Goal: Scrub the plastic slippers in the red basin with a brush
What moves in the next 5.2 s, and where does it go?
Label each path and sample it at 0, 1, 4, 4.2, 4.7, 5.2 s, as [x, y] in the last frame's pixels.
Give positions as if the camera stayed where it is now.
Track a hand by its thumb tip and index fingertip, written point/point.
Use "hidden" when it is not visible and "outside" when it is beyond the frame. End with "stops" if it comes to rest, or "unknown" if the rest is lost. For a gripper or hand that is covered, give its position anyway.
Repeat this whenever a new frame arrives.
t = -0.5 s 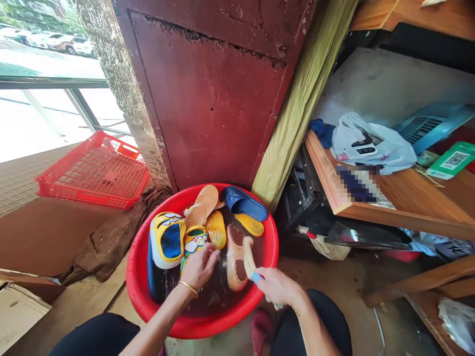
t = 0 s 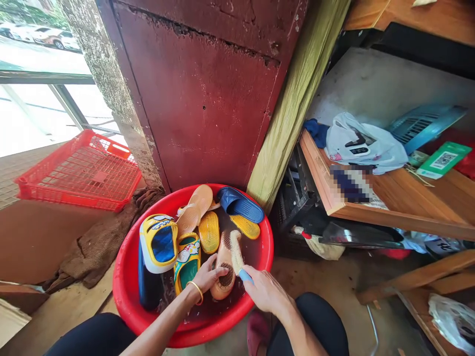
scrub brush with blue handle: [237, 255] [205, 256] [211, 232] [204, 243] [231, 235] [234, 281]
beige sandal with brown tread: [224, 267] [191, 253] [196, 261] [186, 249] [208, 242] [212, 259]
left hand: [226, 271]/[224, 256] [185, 249]/[183, 244] [188, 257]/[196, 248] [176, 249]/[183, 237] [213, 267]/[214, 252] [204, 272]/[204, 268]
right hand: [248, 282]/[241, 278] [225, 285]/[217, 266] [226, 269]/[219, 249] [226, 284]/[216, 262] [239, 268]/[237, 249] [260, 306]/[248, 294]

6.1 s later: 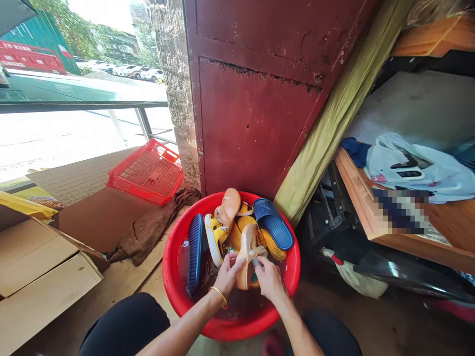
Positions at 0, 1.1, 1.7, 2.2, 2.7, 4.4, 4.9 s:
scrub brush with blue handle: [254, 257] [239, 262] [248, 250] [269, 225] [268, 217] [253, 232] [251, 247]
beige sandal with brown tread: [247, 253] [234, 252] [235, 252] [209, 229] [192, 226] [203, 242] [203, 242]
navy blue slipper: [273, 223] [273, 223] [273, 223] [273, 223] [273, 223] [234, 237] [245, 244]
left hand: [244, 259]/[241, 257] [228, 253]/[229, 248] [235, 269]/[232, 252] [206, 239]/[205, 228] [196, 240]/[185, 223] [237, 239]/[238, 236] [241, 254]/[244, 249]
right hand: [258, 266]/[251, 264] [246, 284]/[237, 285] [265, 277]/[258, 262] [278, 251]/[279, 248] [277, 242]/[279, 233] [254, 263]/[259, 241] [251, 260]/[247, 242]

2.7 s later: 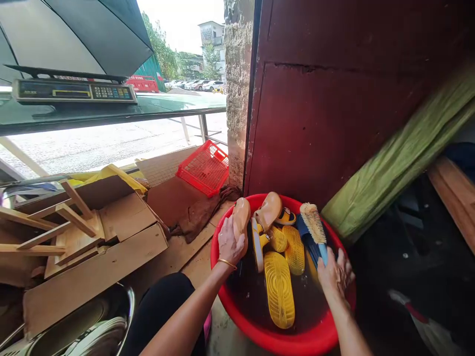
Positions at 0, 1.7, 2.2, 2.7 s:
scrub brush with blue handle: [315, 229] [298, 242] [295, 258] [289, 247]
beige sandal with brown tread: [240, 222] [248, 239] stops
navy blue slipper: [308, 242] [275, 242] [286, 253] [256, 223]
left hand: [241, 236]/[233, 218] [282, 246]/[282, 243] [285, 262]/[287, 258] [253, 226]/[255, 226]
right hand: [324, 260]/[328, 250] [298, 277]/[304, 254] [294, 272]/[291, 251] [311, 288]/[306, 272]

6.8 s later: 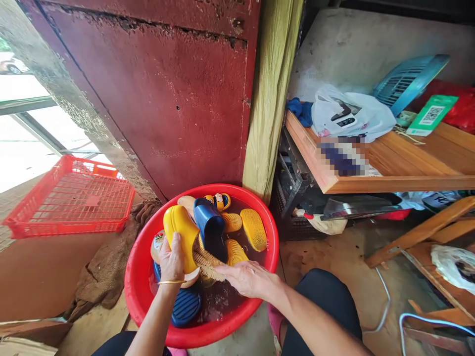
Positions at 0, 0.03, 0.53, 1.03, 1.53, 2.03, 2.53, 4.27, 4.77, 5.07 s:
scrub brush with blue handle: [210, 264] [210, 263] [215, 271] [216, 244] [240, 213] [242, 210] [207, 233] [197, 274] [194, 270] [249, 213]
yellow clog: [183, 238] [183, 238] [198, 234] [181, 245] [210, 242] stops
yellow sandal with teal insole: [236, 254] [236, 254] [236, 254] [236, 254] [236, 254] [232, 260] [220, 271] [175, 238] [180, 241] [183, 243]
left hand: [178, 233]/[181, 228] [180, 233]/[182, 228] [200, 241]/[192, 227] [175, 238]/[166, 232] [211, 263]/[213, 253] [233, 264]/[229, 246] [218, 265]/[221, 257] [159, 247]/[175, 238] unknown
right hand: [230, 278]/[217, 269] [231, 278]/[218, 269] [239, 278]/[226, 275] [240, 269]/[240, 245] [247, 246]/[248, 240] [237, 243]/[237, 228] [234, 259]/[229, 238] [225, 295]/[210, 274] [218, 298]/[204, 276] [251, 241]/[252, 236]

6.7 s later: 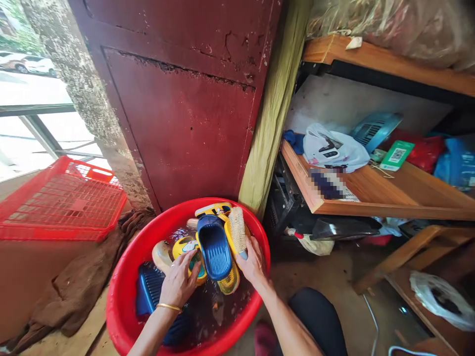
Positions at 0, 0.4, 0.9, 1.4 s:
scrub brush with blue handle: [237, 232] [222, 227] [221, 228] [215, 237]
yellow clog: [232, 237] [213, 226] [206, 239] hidden
left hand: [199, 264]/[199, 252] [215, 261]/[211, 250] [204, 249]/[208, 244] unknown
right hand: [239, 256]/[243, 237] [225, 254]/[228, 230] [211, 251]/[210, 236] [225, 266]/[224, 240]

